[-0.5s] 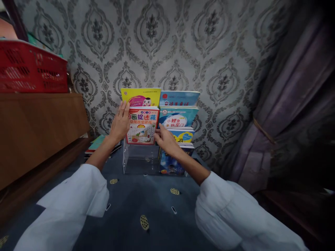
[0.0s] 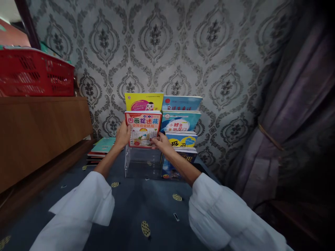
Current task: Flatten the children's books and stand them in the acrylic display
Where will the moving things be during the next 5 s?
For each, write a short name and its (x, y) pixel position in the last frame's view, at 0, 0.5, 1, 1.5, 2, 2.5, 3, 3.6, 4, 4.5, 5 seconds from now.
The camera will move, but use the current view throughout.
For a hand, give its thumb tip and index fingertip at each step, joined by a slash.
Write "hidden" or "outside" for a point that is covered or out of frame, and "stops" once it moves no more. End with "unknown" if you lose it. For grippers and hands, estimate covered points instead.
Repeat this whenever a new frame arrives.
teal Journey to the West book: (104, 145) (104, 145) (104, 145) (104, 145) (104, 145) (104, 145) (104, 145) (108, 145) (108, 144) (107, 145) (109, 153)
left hand: (130, 125)/(130, 121) (130, 122)/(131, 121) (130, 122)/(131, 122) (130, 122)/(131, 122) (129, 124)/(130, 125) (129, 125)/(130, 124) (128, 127)/(129, 125) (114, 154)/(111, 151) (117, 150)/(114, 148) (110, 155)/(111, 152) unknown
right hand: (150, 139)/(151, 134) (150, 140)/(152, 136) (150, 141)/(151, 136) (150, 142)/(150, 136) (146, 159)/(146, 148) (145, 188)/(144, 174) (147, 196)/(146, 184) (149, 197)/(147, 188) (149, 197)/(146, 189) (149, 197)/(145, 191) (149, 197)/(145, 193)

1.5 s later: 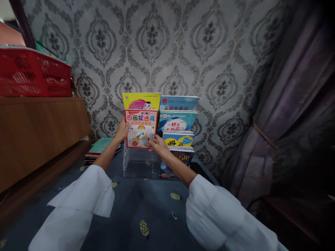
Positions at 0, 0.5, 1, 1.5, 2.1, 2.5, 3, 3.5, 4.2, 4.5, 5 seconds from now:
teal Journey to the West book: (102, 145) (102, 145) (102, 145) (102, 145) (106, 145) (106, 145) (105, 146) (107, 154) (109, 168) (107, 169) (105, 193)
left hand: (128, 122)/(129, 122) (127, 124)/(128, 125) (127, 125)/(128, 124) (126, 127)/(127, 125) (112, 154)/(109, 151) (115, 150)/(112, 148) (109, 155)/(109, 153) unknown
right hand: (148, 142)/(148, 136) (144, 158)/(144, 148) (143, 188)/(143, 174) (145, 196)/(144, 184) (147, 197)/(145, 187) (148, 197)/(145, 189) (147, 196)/(144, 191) (147, 197)/(143, 193) (146, 198)/(142, 196) stops

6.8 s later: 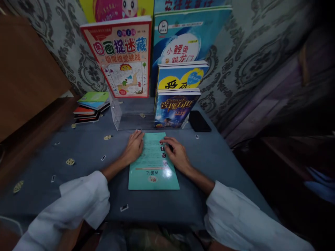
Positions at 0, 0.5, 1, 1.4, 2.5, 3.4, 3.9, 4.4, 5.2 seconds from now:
left hand: (141, 141)/(144, 135) (146, 142)/(149, 138) (147, 143)/(149, 138) (146, 142)/(147, 137) (166, 146)/(170, 140) (167, 147)/(171, 141) (154, 144)/(146, 135) (155, 142)/(145, 134) (163, 142)/(164, 133)
right hand: (165, 146)/(158, 142) (158, 143)/(151, 138) (154, 143)/(151, 134) (165, 138)/(160, 130) (171, 131)/(163, 128) (169, 132)/(161, 130) (167, 137)/(161, 132) (164, 141)/(159, 135) (166, 142)/(163, 135)

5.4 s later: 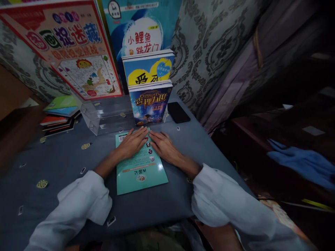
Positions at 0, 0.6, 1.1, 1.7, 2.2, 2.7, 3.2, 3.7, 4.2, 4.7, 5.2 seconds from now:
left hand: (146, 140)/(149, 131) (149, 140)/(153, 132) (150, 146)/(155, 137) (151, 154)/(157, 144) (153, 163)/(159, 152) (157, 183)/(162, 166) (163, 203)/(165, 180) (163, 205)/(159, 183) (135, 212)/(135, 189) (129, 213)/(128, 193) (122, 207)/(127, 194)
right hand: (150, 142)/(145, 135) (152, 149)/(147, 140) (155, 153)/(148, 144) (156, 160)/(149, 150) (159, 171)/(151, 160) (165, 189)/(157, 175) (172, 203)/(160, 191) (170, 201)/(160, 194) (168, 203)/(158, 194) (135, 214)/(121, 201) (123, 201)/(110, 192)

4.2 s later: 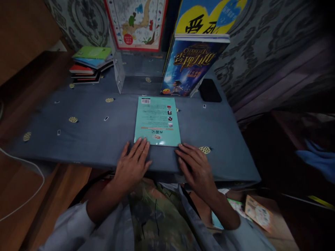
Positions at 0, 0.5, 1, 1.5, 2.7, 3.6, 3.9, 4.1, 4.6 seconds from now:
teal Journey to the West book: (158, 121) (157, 120) (157, 117) (158, 120) (158, 123) (158, 130) (158, 152) (157, 165) (156, 175)
left hand: (148, 158)/(151, 142) (144, 157)/(144, 144) (139, 150)/(143, 144) (141, 142)/(145, 134) (144, 105)/(146, 103) (144, 110)/(148, 105) (144, 127)/(149, 120) (142, 139)/(148, 130) (140, 146)/(147, 135)
right hand: (179, 159)/(172, 151) (150, 157)/(140, 146) (142, 146)/(131, 137) (141, 129)/(131, 123) (146, 104)/(141, 98) (167, 114)/(164, 105) (170, 137)/(167, 121) (178, 158)/(173, 140) (175, 179)/(170, 164)

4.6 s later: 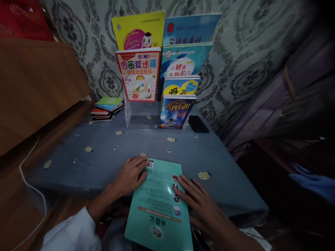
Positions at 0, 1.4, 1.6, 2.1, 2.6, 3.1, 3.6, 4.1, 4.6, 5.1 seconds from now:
teal Journey to the West book: (161, 202) (160, 143) (156, 152) (156, 153) (157, 154) stops
left hand: (145, 172)/(150, 162) (142, 148)/(145, 151) (137, 151)/(137, 145) (144, 142)/(144, 136) (145, 139)/(146, 134) (144, 139)/(146, 133) (147, 137)/(148, 133) (149, 138)/(152, 134) (161, 141)/(164, 135) (162, 139)/(165, 134)
right hand: (180, 210)/(172, 189) (176, 142)/(171, 144) (169, 151)/(169, 143) (165, 150)/(163, 144) (149, 144)/(146, 137) (146, 142)/(145, 134) (150, 142)/(149, 134) (162, 141)/(161, 134) (169, 135)/(164, 130) (169, 134)/(163, 128)

